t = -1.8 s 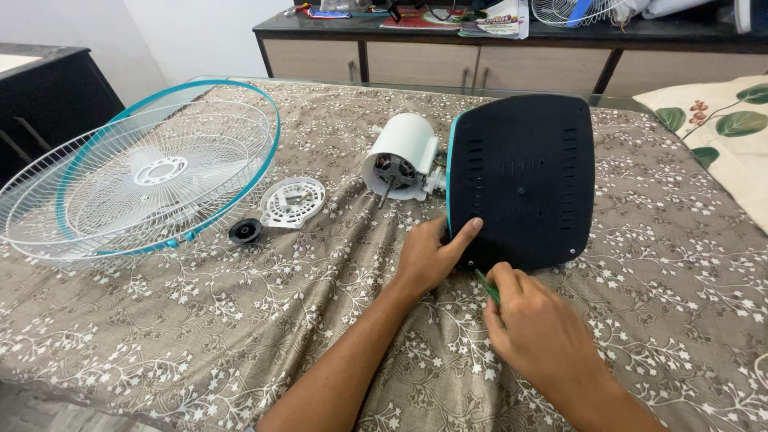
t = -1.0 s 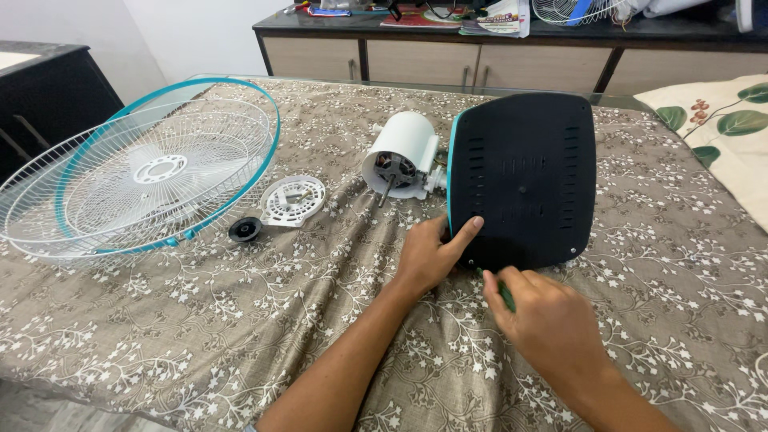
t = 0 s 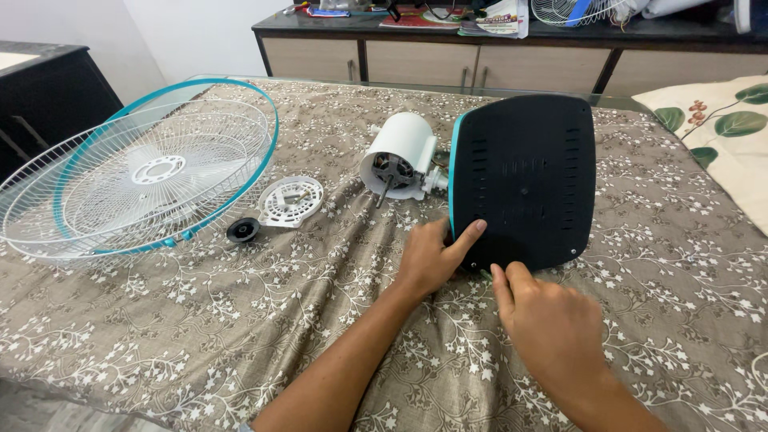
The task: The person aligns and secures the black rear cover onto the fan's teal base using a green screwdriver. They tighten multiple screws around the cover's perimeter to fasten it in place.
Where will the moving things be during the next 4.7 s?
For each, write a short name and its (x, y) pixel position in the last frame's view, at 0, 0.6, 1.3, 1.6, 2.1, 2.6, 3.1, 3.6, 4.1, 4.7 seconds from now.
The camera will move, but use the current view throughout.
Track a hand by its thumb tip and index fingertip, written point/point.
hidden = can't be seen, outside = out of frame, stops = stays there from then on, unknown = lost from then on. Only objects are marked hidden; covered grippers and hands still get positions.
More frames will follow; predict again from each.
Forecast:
right hand: (492, 274)/(516, 293) (496, 302)/(502, 290) (482, 294)/(496, 298) (506, 297)/(506, 293) (504, 304)/(494, 290) (486, 272)/(488, 285) (496, 288)/(501, 284) (519, 298)/(506, 281) (498, 295)/(497, 288) (489, 282)/(495, 281)

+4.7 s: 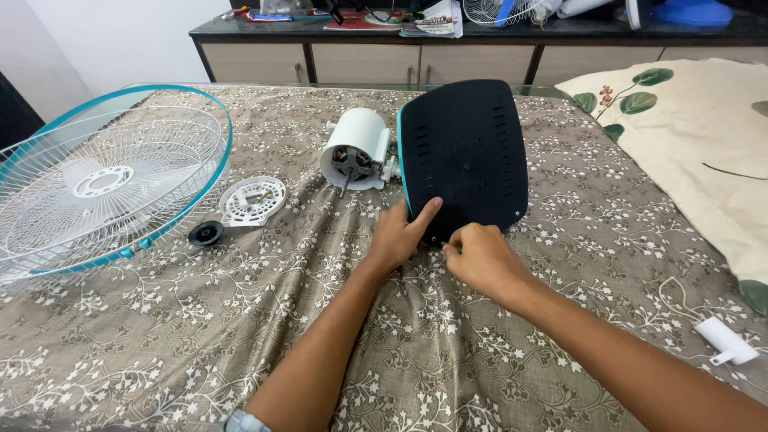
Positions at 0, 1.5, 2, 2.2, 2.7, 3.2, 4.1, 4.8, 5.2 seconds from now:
teal fan base with black cover and white motor: (464, 164) (462, 164) (464, 164) (463, 164) (464, 163) (466, 164) (466, 169) (471, 193) (468, 192)
green screwdriver: hidden hidden hidden hidden hidden (470, 241) (553, 214) (567, 229) (558, 252)
small silver screw: (433, 239) (431, 240) (431, 240) (430, 241) (431, 240) (425, 261) stops
left hand: (440, 201)/(423, 218) (438, 201)/(420, 216) (438, 201)/(419, 217) (436, 201)/(420, 216) (437, 200)/(421, 209) (427, 194)/(421, 201) (440, 241)/(422, 191) (435, 208)/(429, 197) (432, 207)/(427, 198)
right hand: (452, 251)/(457, 251) (445, 248)/(460, 251) (464, 261)/(458, 261) (450, 254)/(457, 265) (445, 245)/(452, 258) (468, 244)/(476, 263) (516, 223)/(522, 212) (545, 222)/(548, 224) (600, 216)/(600, 203)

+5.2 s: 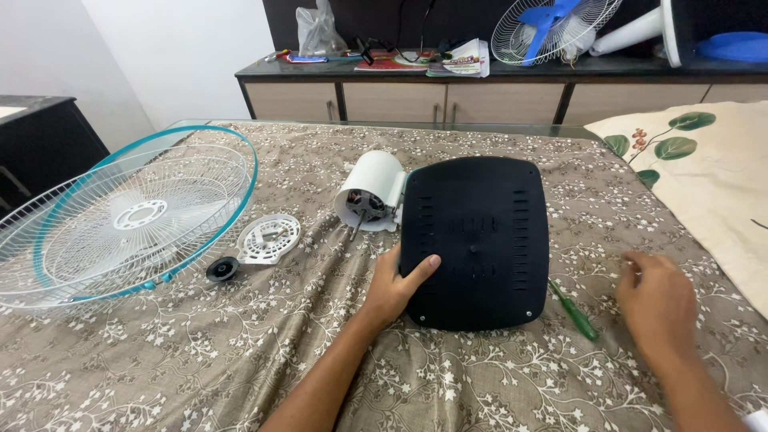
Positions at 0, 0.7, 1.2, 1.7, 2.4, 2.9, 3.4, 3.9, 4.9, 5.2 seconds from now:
left hand: (435, 259)/(433, 247) (421, 248)/(405, 221) (417, 246)/(406, 215) (423, 248)/(402, 208) (522, 171)/(519, 157) (524, 176)/(518, 161) (526, 173)/(520, 158) (523, 170)/(519, 157) (531, 172)/(523, 159) (544, 178)/(520, 157)
right hand: (622, 273)/(622, 257) (647, 280)/(643, 275) (588, 235)/(584, 217) (544, 171)/(538, 156) (534, 175)/(530, 149) (543, 180)/(545, 142) (542, 176)/(544, 150) (536, 172)/(545, 169) (563, 255)/(577, 253) (570, 324)/(583, 316)

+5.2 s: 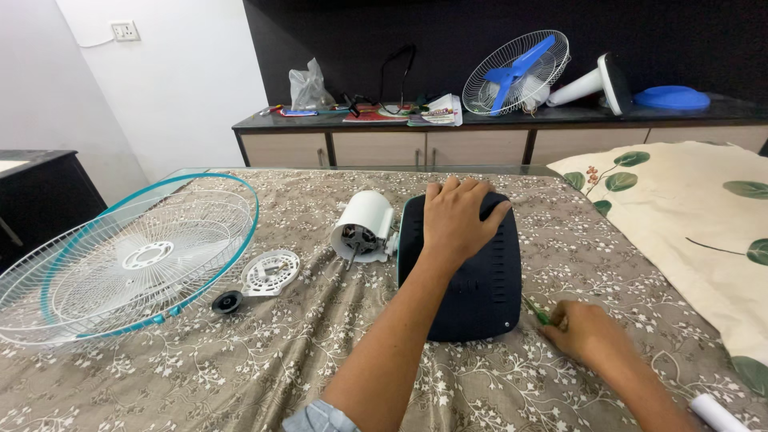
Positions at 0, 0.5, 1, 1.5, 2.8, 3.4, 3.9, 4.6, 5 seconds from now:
green screwdriver: (542, 317) (578, 194) (556, 178) (549, 191) (544, 197) (544, 187) (531, 209) (516, 204) (527, 210)
right hand: (545, 334)/(556, 326) (566, 202)/(572, 196) (551, 171)/(559, 172) (551, 184)/(553, 183) (529, 191)/(546, 181) (524, 184)/(544, 186) (532, 217)/(531, 204) (517, 204)/(534, 211) (514, 210)/(523, 203)

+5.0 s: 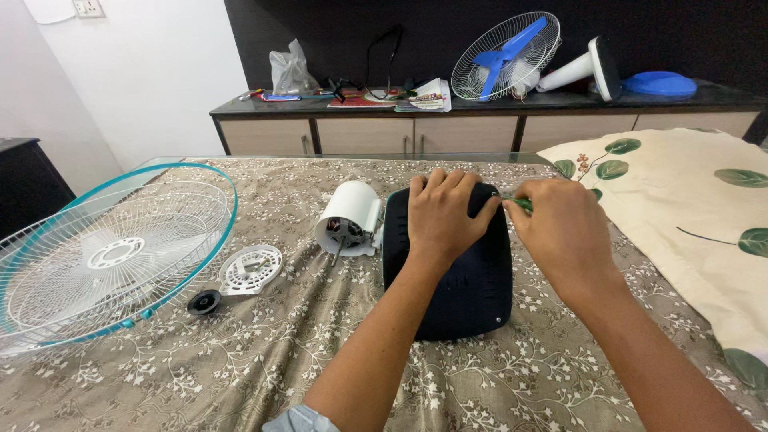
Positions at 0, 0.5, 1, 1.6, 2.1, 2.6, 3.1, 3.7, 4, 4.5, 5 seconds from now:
green screwdriver: (522, 203) (510, 193) (502, 194) (518, 200) (506, 196) (504, 195) (516, 202) (516, 198) (517, 204) (519, 200) (524, 203)
left hand: (497, 200)/(473, 184) (495, 199)/(476, 184) (497, 197)/(476, 185) (505, 200)/(473, 180) (505, 208)/(473, 185) stops

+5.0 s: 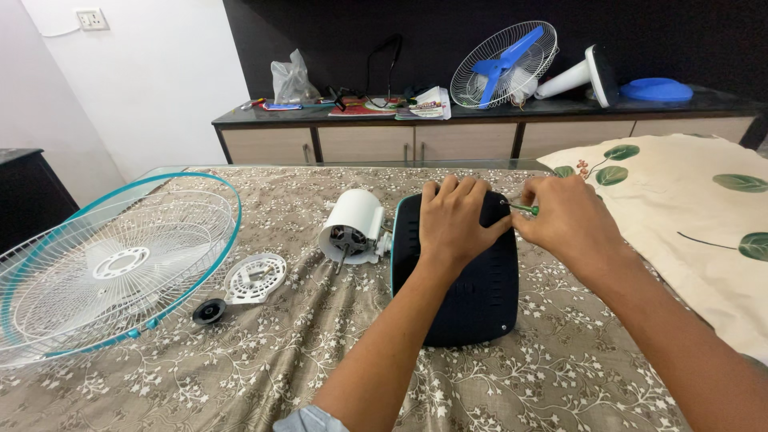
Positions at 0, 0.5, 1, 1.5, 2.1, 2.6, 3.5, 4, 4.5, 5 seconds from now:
right hand: (520, 212)/(531, 202) (510, 204)/(527, 201) (515, 218)/(535, 202) (522, 210)/(532, 202) (523, 196)/(528, 203) (526, 195)/(532, 196) (526, 209)/(535, 206) (528, 209)/(535, 205) (526, 206)/(533, 208) (524, 203)/(536, 219)

